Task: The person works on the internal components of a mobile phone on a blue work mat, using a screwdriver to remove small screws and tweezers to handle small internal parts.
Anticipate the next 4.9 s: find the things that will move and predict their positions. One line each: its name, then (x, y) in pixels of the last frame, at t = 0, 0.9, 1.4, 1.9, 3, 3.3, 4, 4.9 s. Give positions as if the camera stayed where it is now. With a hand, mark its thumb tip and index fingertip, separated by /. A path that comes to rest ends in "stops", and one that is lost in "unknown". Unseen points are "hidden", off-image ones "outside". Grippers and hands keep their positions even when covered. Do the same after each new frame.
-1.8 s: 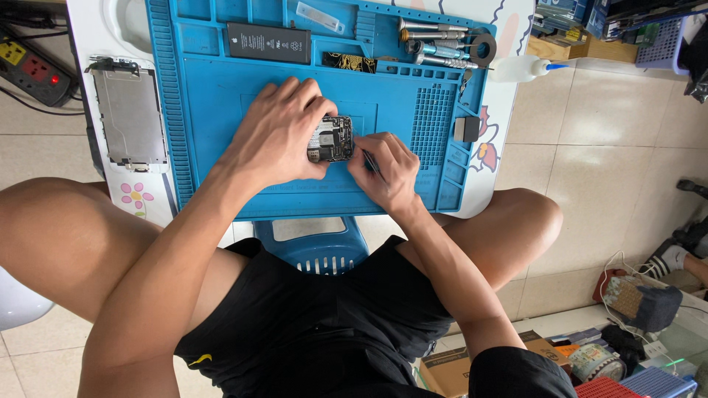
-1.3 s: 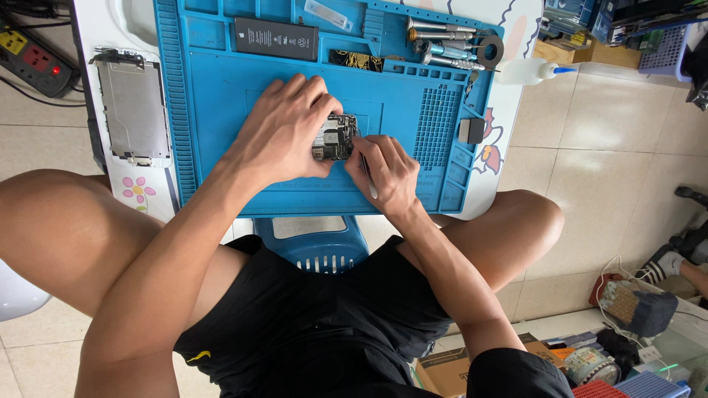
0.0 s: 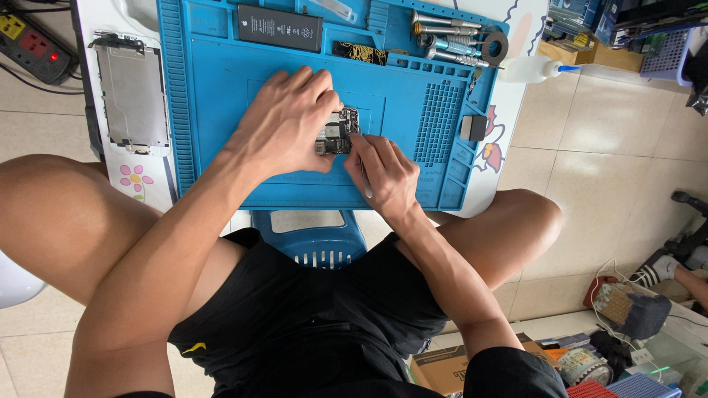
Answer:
opened phone chassis: (325, 133) (333, 136) (334, 141) stops
left hand: (325, 161)/(326, 109) (340, 160)/(320, 125) (358, 162)/(325, 126) stops

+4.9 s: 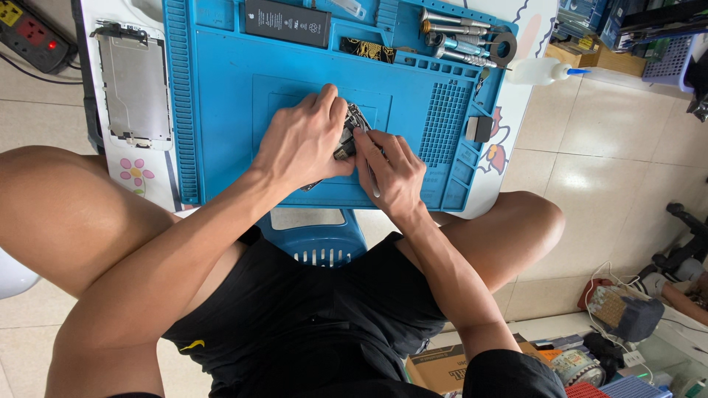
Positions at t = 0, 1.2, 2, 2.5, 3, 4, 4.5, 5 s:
curved metal tweezers: (370, 172) (369, 171) (398, 142) (409, 130) (423, 125) (400, 109) stops
left hand: (366, 159)/(332, 128) (367, 159)/(331, 128) (357, 137)/(356, 96) (355, 122)/(362, 103) (348, 117)/(352, 95) (346, 125)/(350, 111) (348, 125)/(351, 115) (349, 126)/(352, 116)
right hand: (366, 144)/(355, 134) (366, 141)/(354, 130) (385, 126)/(381, 111) (390, 117)/(391, 98) (390, 115)/(393, 118) (383, 101)/(375, 108) stops

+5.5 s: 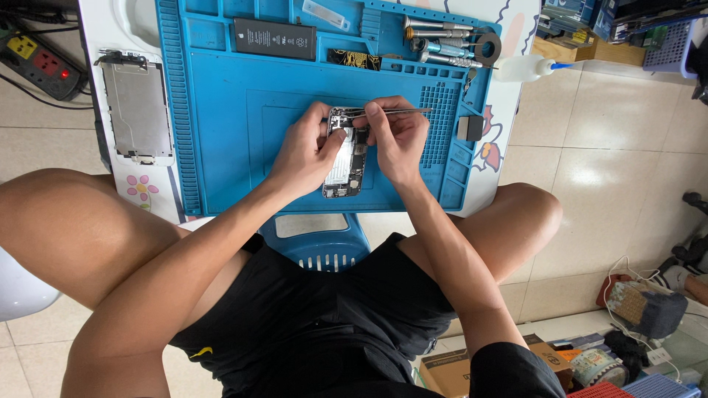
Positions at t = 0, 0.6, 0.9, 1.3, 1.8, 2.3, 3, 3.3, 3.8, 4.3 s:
curved metal tweezers: (391, 112) (392, 107) (393, 108) (394, 106) (396, 107) (395, 108) (395, 115) (397, 115) (405, 114) (386, 120)
left hand: (344, 132)/(346, 122) (343, 131)/(344, 123) (342, 131)/(343, 124) (344, 133)/(345, 126) (346, 133)/(347, 125) (345, 133)/(347, 125) (344, 134)/(347, 124) (344, 134)/(347, 126) (334, 117)/(341, 119) (325, 114)/(340, 112)
right hand: (371, 104)/(365, 113) (375, 99)/(362, 111) (376, 99)/(364, 111) (377, 97)/(366, 111) (378, 100)/(368, 112) (378, 102)/(367, 112) (375, 108)/(368, 114) (378, 110)/(371, 115) (383, 114)/(390, 93) (417, 92)/(404, 89)

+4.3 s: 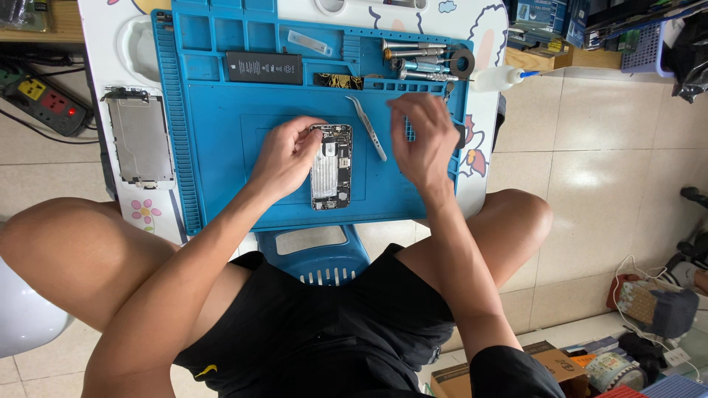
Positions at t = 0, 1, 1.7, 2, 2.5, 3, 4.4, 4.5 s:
light blue precision screwdriver: (427, 67) (497, 81) (460, 83) (418, 98) (358, 125) (352, 129) stops
left hand: (315, 133)/(329, 130) (329, 143)/(333, 124) (329, 147)/(324, 122) (322, 146)/(318, 128) (326, 154)/(328, 139) stops
right hand: (397, 107)/(385, 105) (504, 84)/(554, 64) (460, 88)/(498, 65) (418, 98)/(449, 72) (353, 134)/(377, 109) (350, 135)/(368, 116) stops

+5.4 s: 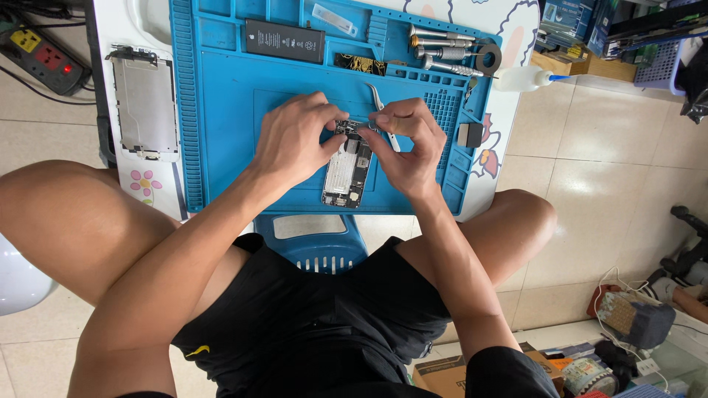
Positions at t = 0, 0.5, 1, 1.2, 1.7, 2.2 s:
right hand: (365, 126)/(376, 120) (366, 124)/(376, 113) (368, 124)/(377, 117) (365, 128)/(371, 116) (357, 130)/(369, 112) (358, 127)/(365, 111)

